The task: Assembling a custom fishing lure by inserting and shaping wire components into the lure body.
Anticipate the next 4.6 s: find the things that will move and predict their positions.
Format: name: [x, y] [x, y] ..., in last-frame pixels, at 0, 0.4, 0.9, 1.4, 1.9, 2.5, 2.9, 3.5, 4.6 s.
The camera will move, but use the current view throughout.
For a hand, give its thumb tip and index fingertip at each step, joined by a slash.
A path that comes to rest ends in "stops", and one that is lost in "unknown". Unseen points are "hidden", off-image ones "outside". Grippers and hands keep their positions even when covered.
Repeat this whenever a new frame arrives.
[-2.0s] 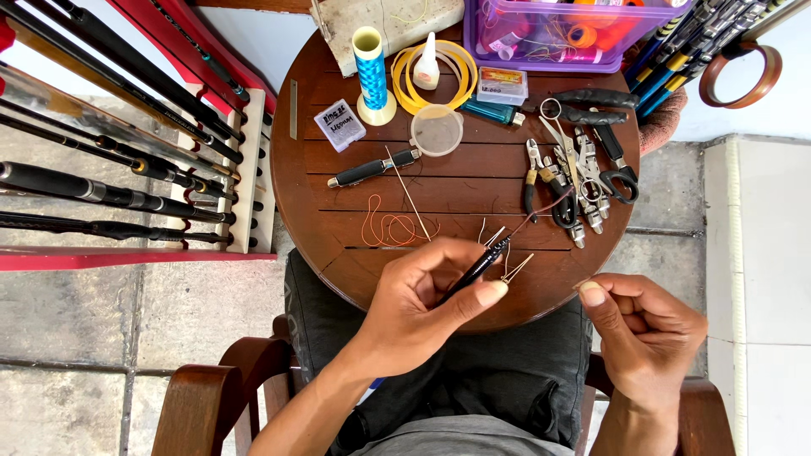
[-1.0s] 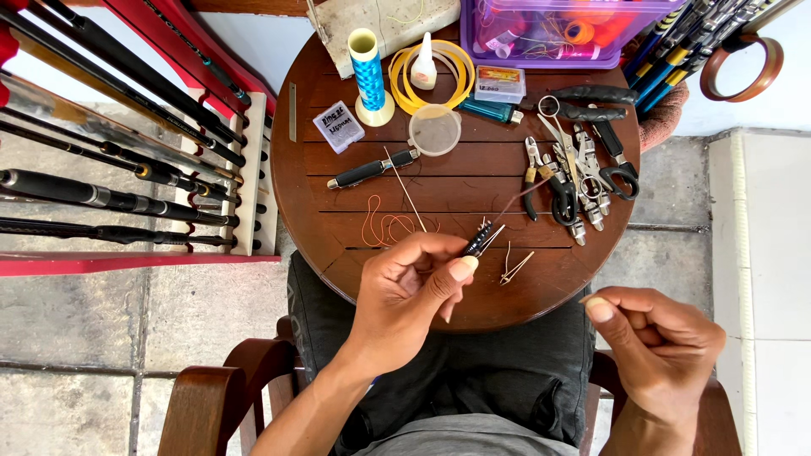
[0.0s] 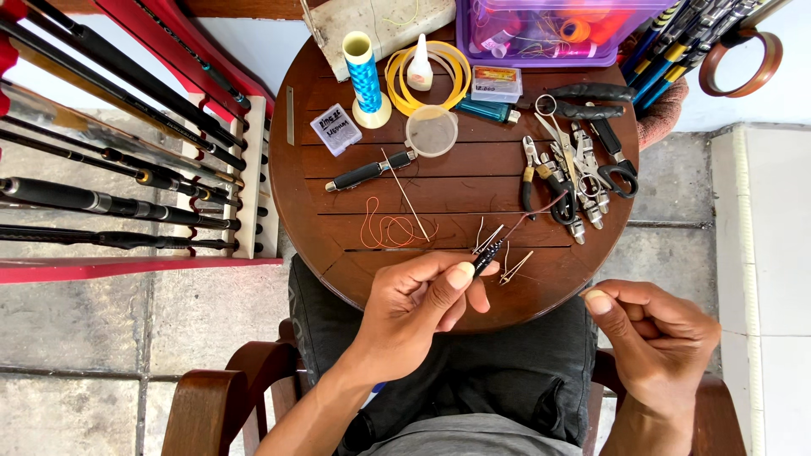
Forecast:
telescopic fishing rod with black tip: [484, 258] [485, 259] [489, 264] [490, 266] [482, 265] [458, 263] [438, 256] [454, 264] [459, 270]
brass wire bobbin holder: [514, 267] [514, 267] [514, 267] [514, 267] [514, 267] [514, 267] [515, 266] [544, 247] [508, 287]
thin dark wrapping thread: [577, 294] [575, 296] [578, 294] [565, 295] [570, 309] hidden hidden hidden hidden
left hand: [466, 272]/[494, 264] [468, 274]/[492, 269] [471, 279]/[495, 275] [474, 283]/[493, 275] [485, 286]/[493, 268] [485, 271]/[481, 274] [463, 264]/[461, 264] [476, 265]/[472, 279] [466, 270]/[469, 254]
right hand: [592, 297]/[599, 289] [589, 297]/[596, 291] [590, 297]/[597, 290] [577, 299]/[583, 293] [586, 313]/[590, 300] [545, 282]/[541, 282] [501, 257]/[524, 256] [543, 245]/[545, 243] [502, 323]/[556, 290]

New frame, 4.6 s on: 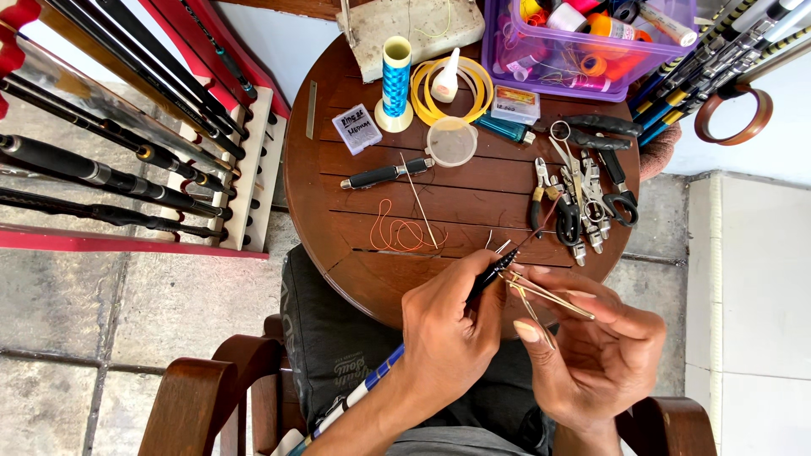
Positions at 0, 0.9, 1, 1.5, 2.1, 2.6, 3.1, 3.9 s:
telescopic fishing rod with black tip: [488, 275] [487, 274] [489, 274] [471, 264] [456, 264] [365, 223] [326, 200] [359, 263]
brass wire bobbin holder: [537, 295] [533, 297] [534, 297] [572, 242] [534, 264] stops
left hand: [494, 275]/[499, 260] [492, 278]/[500, 259] [493, 277]/[499, 261] [491, 264]/[489, 259] [478, 272]/[474, 275] [390, 227]/[392, 225] [353, 206]/[353, 207] [387, 266]/[383, 261]
right hand: [528, 329]/[585, 301] [532, 330]/[581, 310] [534, 327]/[580, 308] [555, 255]/[588, 223] [516, 281]/[486, 247] [571, 325]/[555, 338] [618, 322]/[603, 333] [512, 257]/[487, 226]

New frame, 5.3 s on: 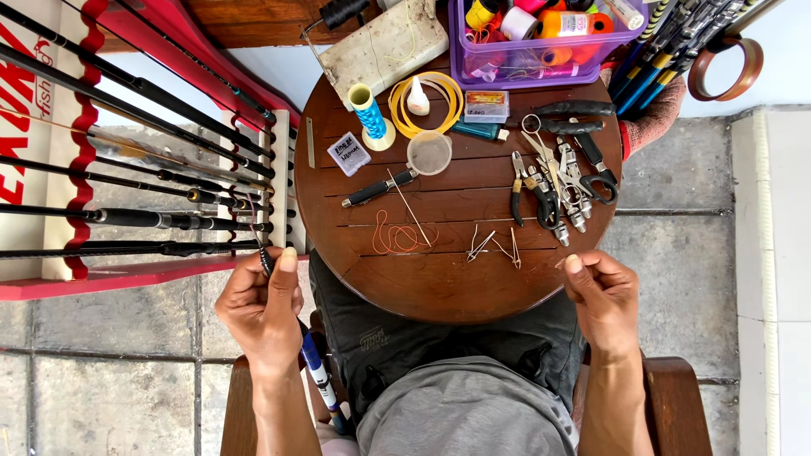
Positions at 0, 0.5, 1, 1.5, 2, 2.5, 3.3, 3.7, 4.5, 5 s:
telescopic fishing rod with black tip: [267, 263] [243, 266] [307, 271] [311, 272] [404, 276] [390, 267] [445, 248] [442, 255] [458, 257] [467, 268]
left hand: [291, 259]/[294, 253] [266, 262]/[268, 262] [329, 268]/[328, 267] [332, 270]/[333, 270] [419, 274]/[420, 270] [413, 268]/[413, 266] [434, 268]/[447, 263] [447, 280]/[428, 271] [440, 271]/[465, 275] [448, 279]/[473, 285]
right hand: [566, 257]/[559, 262] [616, 248]/[606, 254] [670, 251]/[620, 274] [678, 244]/[642, 251] [570, 224]/[511, 190] [513, 284]/[511, 284] [596, 283]/[608, 297] [601, 284]/[616, 304] [587, 286]/[601, 310] [578, 290]/[596, 310]

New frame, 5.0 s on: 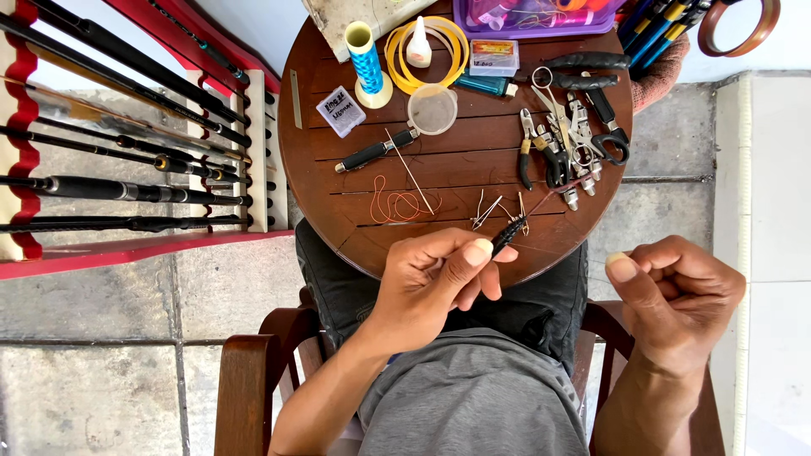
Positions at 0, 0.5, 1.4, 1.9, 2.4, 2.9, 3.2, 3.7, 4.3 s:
telescopic fishing rod with black tip: [503, 237] [510, 240] [515, 250] [545, 275] [515, 250] [501, 260] [522, 245] [524, 248] [538, 238]
thin dark wrapping thread: [568, 253] [565, 255] [552, 247] [556, 255] [560, 262] [564, 269] [563, 264] [557, 259] [559, 274]
left hand: [484, 250]/[508, 256] [494, 257]/[513, 257] [512, 278]/[510, 233] [538, 294]/[534, 270] [508, 274]/[505, 241] [520, 278]/[506, 242] [507, 264]/[516, 259] [518, 267]/[521, 254] [525, 244]/[535, 278]
right hand: [615, 259]/[633, 280] [610, 258]/[626, 285] [576, 261]/[577, 246] [628, 245]/[609, 250] [559, 333]/[566, 314] [591, 279]/[595, 270] [589, 272]/[595, 266] [581, 272]/[587, 260] [584, 292]/[594, 273]

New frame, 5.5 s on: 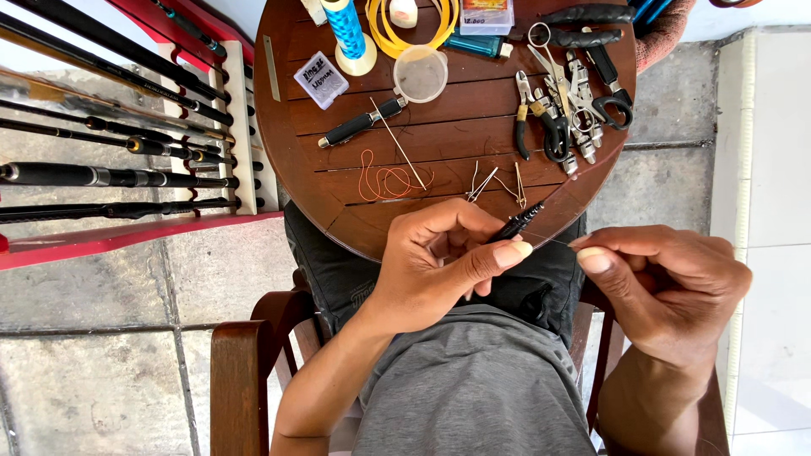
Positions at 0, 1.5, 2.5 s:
telescopic fishing rod with black tip: [511, 228] [538, 238] [501, 233]
left hand: [517, 256]/[499, 247] [537, 264]/[523, 250] [532, 244]/[529, 236]
right hand: [580, 253]/[586, 244] [589, 247]/[589, 236] [563, 241]/[545, 203]

